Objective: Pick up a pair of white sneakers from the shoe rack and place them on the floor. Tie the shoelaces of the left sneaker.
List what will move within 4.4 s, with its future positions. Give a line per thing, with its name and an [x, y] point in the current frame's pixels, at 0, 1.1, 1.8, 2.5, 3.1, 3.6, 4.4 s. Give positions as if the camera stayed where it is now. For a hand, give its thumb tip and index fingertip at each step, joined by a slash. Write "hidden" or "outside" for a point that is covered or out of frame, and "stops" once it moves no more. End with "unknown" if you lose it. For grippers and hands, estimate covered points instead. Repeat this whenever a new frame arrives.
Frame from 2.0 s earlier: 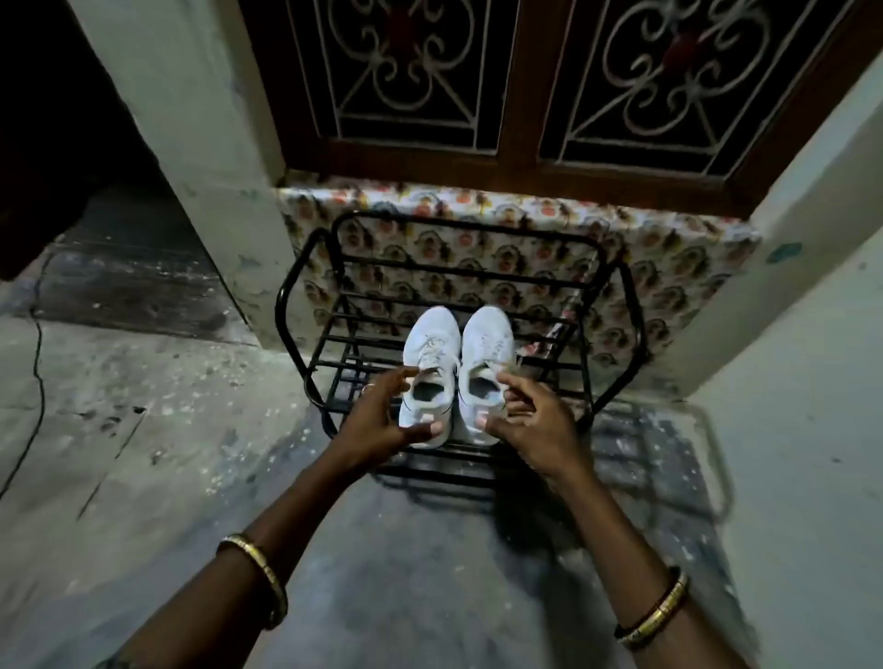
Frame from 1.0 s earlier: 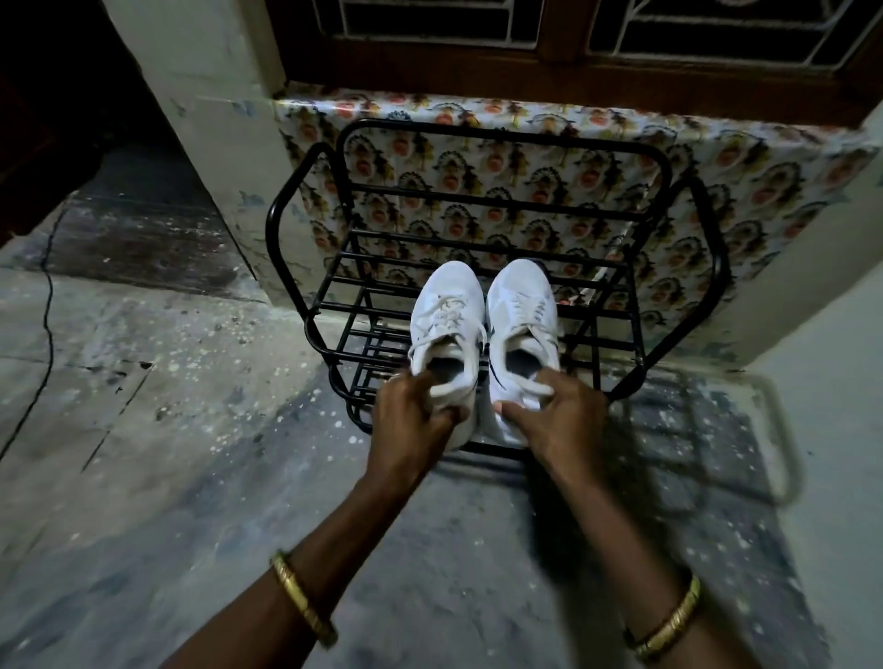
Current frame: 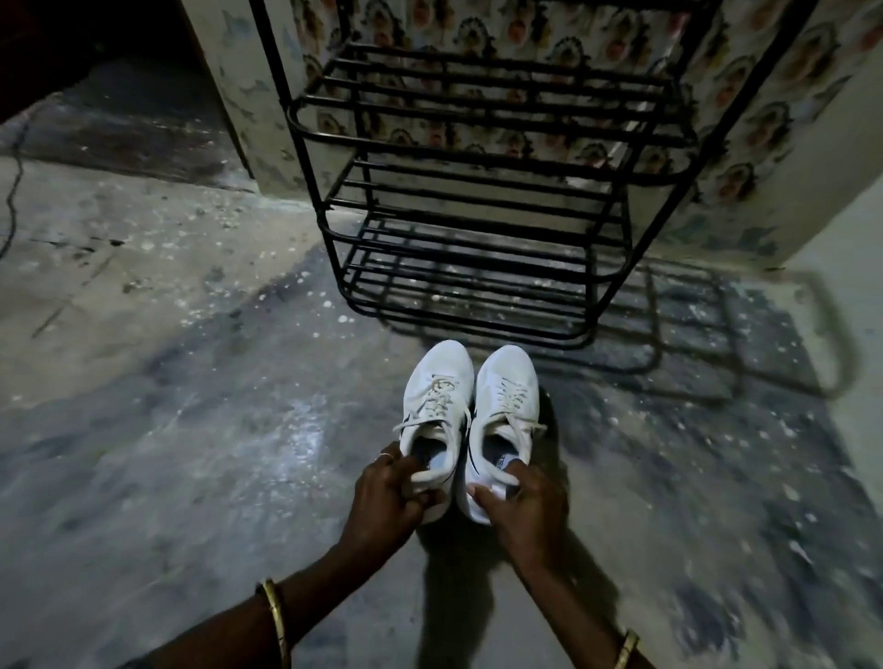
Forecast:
white left sneaker: [435, 425] [422, 433] [407, 442] [377, 447] [377, 460] stops
white right sneaker: [502, 428] [486, 437] stops
left hand: [439, 499]/[430, 478] [416, 402]/[404, 424] [386, 404]/[391, 417] [346, 395]/[358, 404] [389, 414]/[401, 417] [392, 397]/[393, 383] [393, 406]/[386, 389]
right hand: [468, 496]/[492, 479] [444, 430]/[476, 433] [417, 426]/[419, 420] [383, 433]/[388, 442] [425, 311]/[410, 333] [368, 369]/[391, 360] [395, 378]/[400, 391]

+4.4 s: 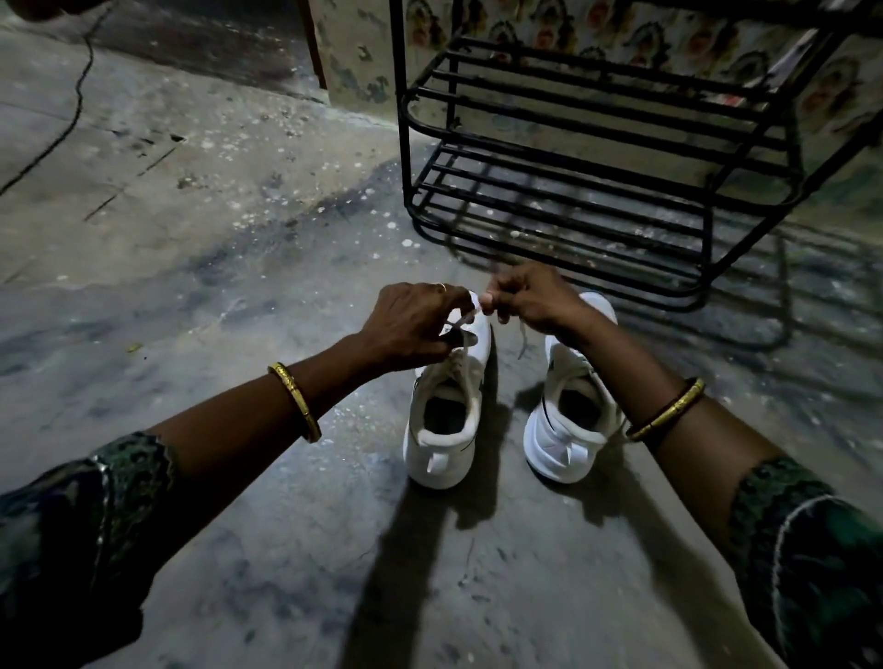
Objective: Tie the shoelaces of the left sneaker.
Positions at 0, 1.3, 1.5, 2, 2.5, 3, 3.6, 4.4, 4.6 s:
left hand: [472, 331]/[465, 310] [432, 381]/[421, 377] [422, 368]/[413, 371] [421, 361]/[409, 358] [432, 343]/[439, 354] [442, 341]/[455, 345] [446, 362]/[459, 323] [443, 342]/[455, 346] [434, 355]/[444, 359]
right hand: [478, 298]/[482, 313] [473, 372]/[476, 366] [466, 399]/[479, 388] [483, 397]/[489, 396] [488, 359]/[484, 374] [472, 324]/[463, 334] [454, 352]/[443, 341] [464, 357]/[469, 343] [465, 371]/[471, 346]

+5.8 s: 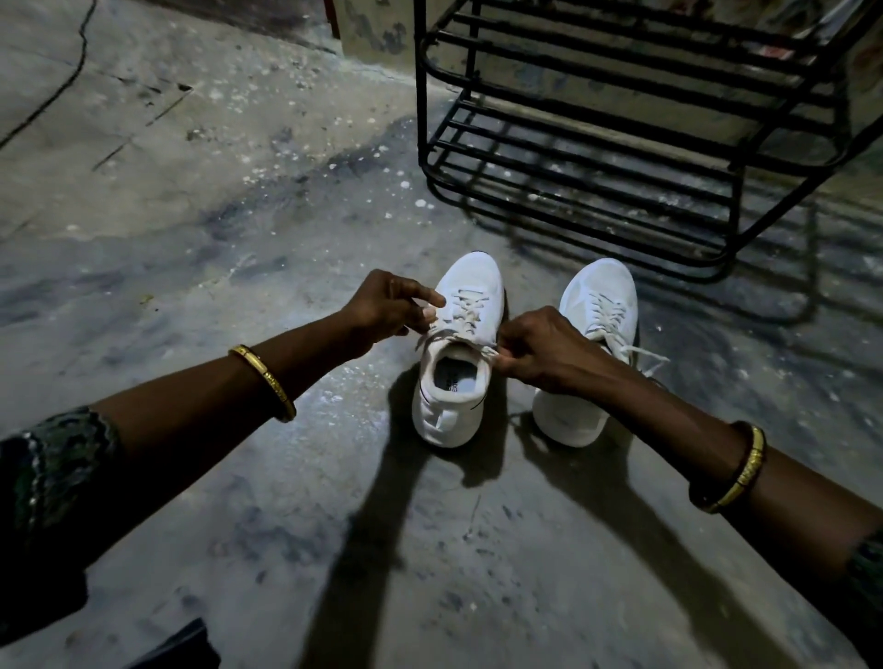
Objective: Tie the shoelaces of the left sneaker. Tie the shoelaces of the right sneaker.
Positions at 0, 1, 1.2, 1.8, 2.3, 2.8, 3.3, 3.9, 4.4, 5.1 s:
white left sneaker: [458, 349] [458, 349] [456, 349] [455, 350] [457, 350] [458, 349] [458, 348] [450, 316] stops
white right sneaker: [588, 352] [588, 352] [588, 352] [588, 352] [588, 352] [588, 352] [588, 352] [588, 352] [600, 352] [619, 363]
left hand: [429, 314]/[435, 307] [441, 304]/[444, 304] [448, 338]/[446, 303] [452, 296]/[447, 301] [457, 296]/[448, 309] [462, 297]/[445, 314] [453, 361]/[447, 309] [451, 320]/[435, 303] [587, 337]/[592, 310] [606, 328]/[599, 335]
right hand: [493, 356]/[519, 363] [527, 336]/[515, 327] [454, 352]/[490, 331] [473, 353]/[480, 358] [493, 397]/[489, 391] [483, 390]/[481, 378] [471, 368]/[499, 328] [463, 329]/[477, 308] [622, 342]/[616, 326] [666, 339]/[676, 357]

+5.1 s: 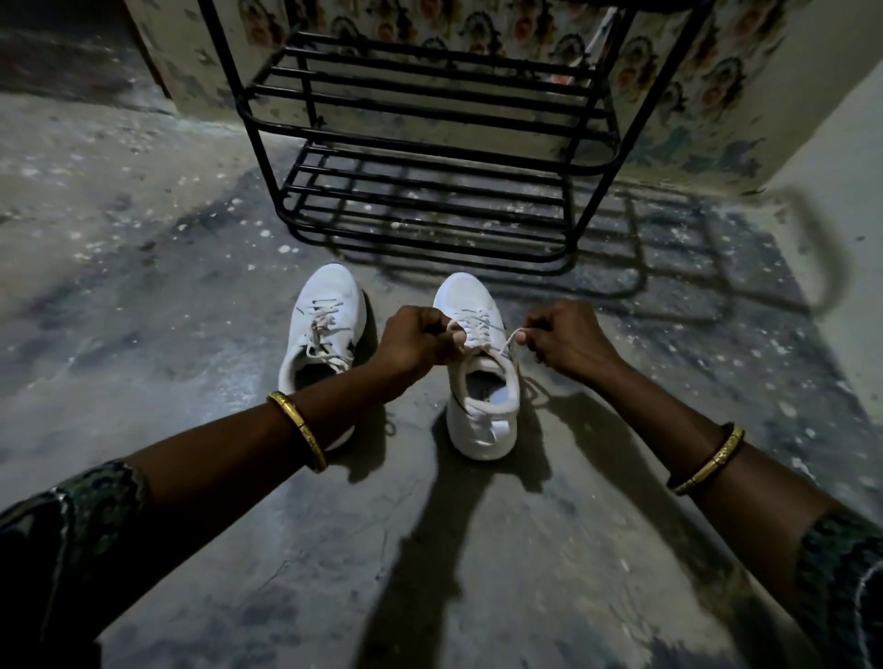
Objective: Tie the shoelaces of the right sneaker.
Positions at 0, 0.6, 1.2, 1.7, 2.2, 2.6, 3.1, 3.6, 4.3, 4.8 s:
left hand: [464, 335]/[459, 342] [489, 366]/[520, 356] [488, 330]/[481, 314] [513, 301]/[501, 281] [481, 303]/[485, 320] [445, 343]/[437, 341] [423, 342]/[433, 340] [468, 336]/[485, 334] [482, 331]/[475, 309] [485, 328]/[486, 322]
right hand: [518, 333]/[528, 347] [499, 262]/[503, 289] [514, 311]/[510, 324] [525, 281]/[520, 306] [496, 334]/[496, 323] [557, 350]/[559, 355] [554, 362]/[548, 364] [523, 328]/[515, 318] [503, 335]/[492, 316] [495, 327]/[497, 320]

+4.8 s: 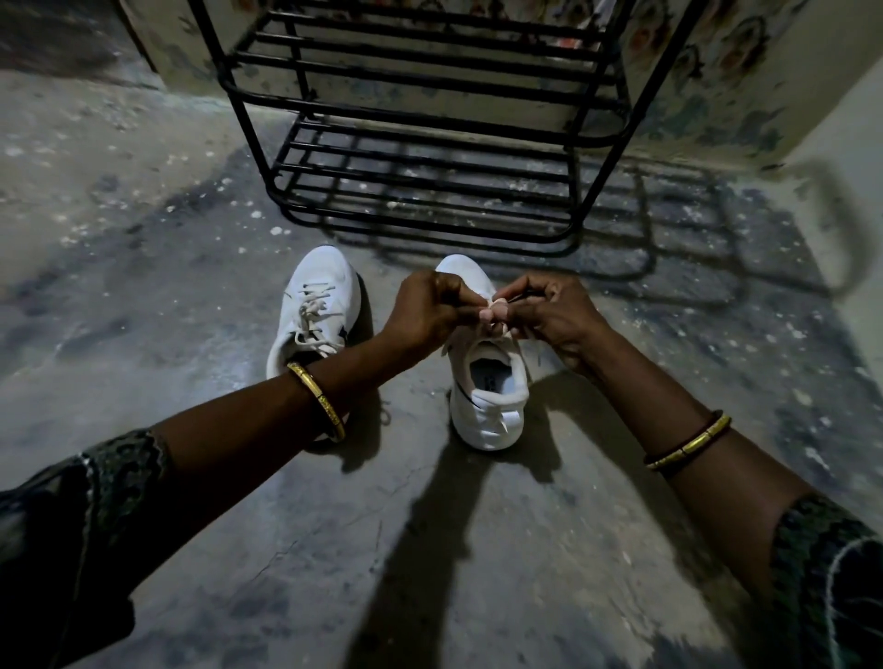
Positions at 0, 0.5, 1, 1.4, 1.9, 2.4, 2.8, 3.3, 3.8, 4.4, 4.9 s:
left hand: [483, 313]/[483, 307] [492, 306]/[498, 287] [447, 304]/[471, 281] [448, 332]/[445, 337] [411, 288]/[422, 321] [457, 301]/[473, 318] [485, 311]/[495, 310] [481, 323]/[494, 303] [482, 304]/[495, 292] [474, 323]/[476, 331] [463, 307]/[466, 303]
right hand: [493, 312]/[495, 304] [507, 305]/[500, 294] [524, 319]/[517, 287] [523, 359]/[527, 357] [542, 354]/[533, 355] [535, 288]/[520, 300] [507, 307]/[493, 295] [494, 325]/[492, 315] [505, 318]/[506, 293] [517, 294]/[530, 295] [520, 335]/[535, 356]

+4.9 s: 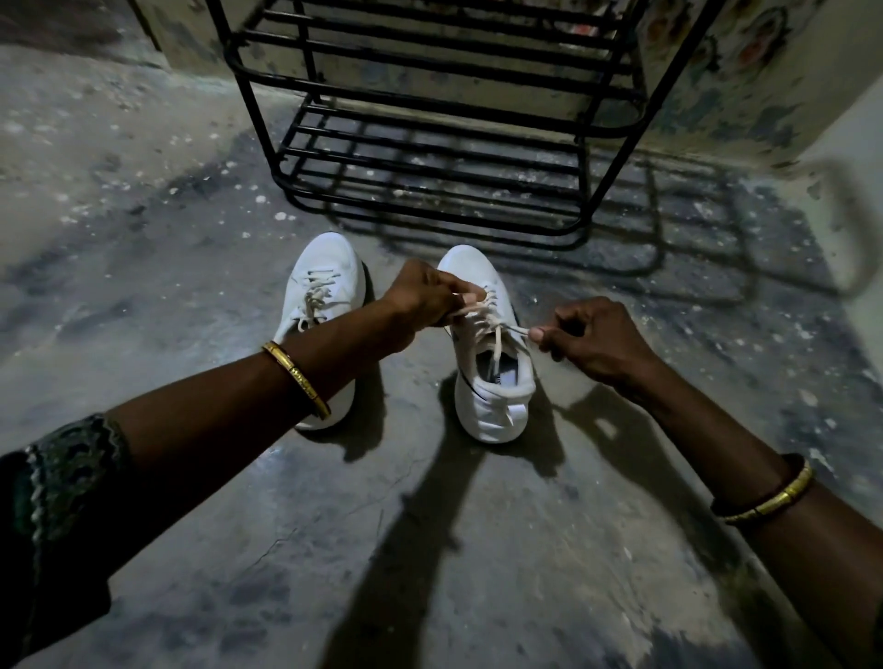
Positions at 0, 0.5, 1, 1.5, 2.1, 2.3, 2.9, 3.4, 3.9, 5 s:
white left sneaker: [320, 328] [320, 328] [320, 328] [320, 328] [320, 328] [320, 328] [320, 328] [320, 328] [320, 328] [384, 338]
white right sneaker: [487, 343] [486, 343] [484, 344] [481, 343] [484, 343] [482, 343] [484, 343] [485, 344] [484, 343] [472, 333]
left hand: [471, 298]/[474, 294] [457, 293]/[462, 278] [475, 300]/[475, 301] [470, 303]/[459, 304] [474, 306]/[463, 304] [471, 304]/[457, 308] [469, 292]/[455, 300] [503, 300]/[494, 310] [477, 309]/[476, 302] [372, 339]/[373, 345]
right hand: [529, 328]/[543, 349] [537, 359]/[550, 377] [493, 359]/[523, 352] [509, 356]/[518, 342] [513, 341]/[524, 336] [526, 367]/[536, 359] [544, 394]/[540, 377] [486, 340]/[507, 324] [501, 353]/[509, 340] [495, 340]/[495, 341]

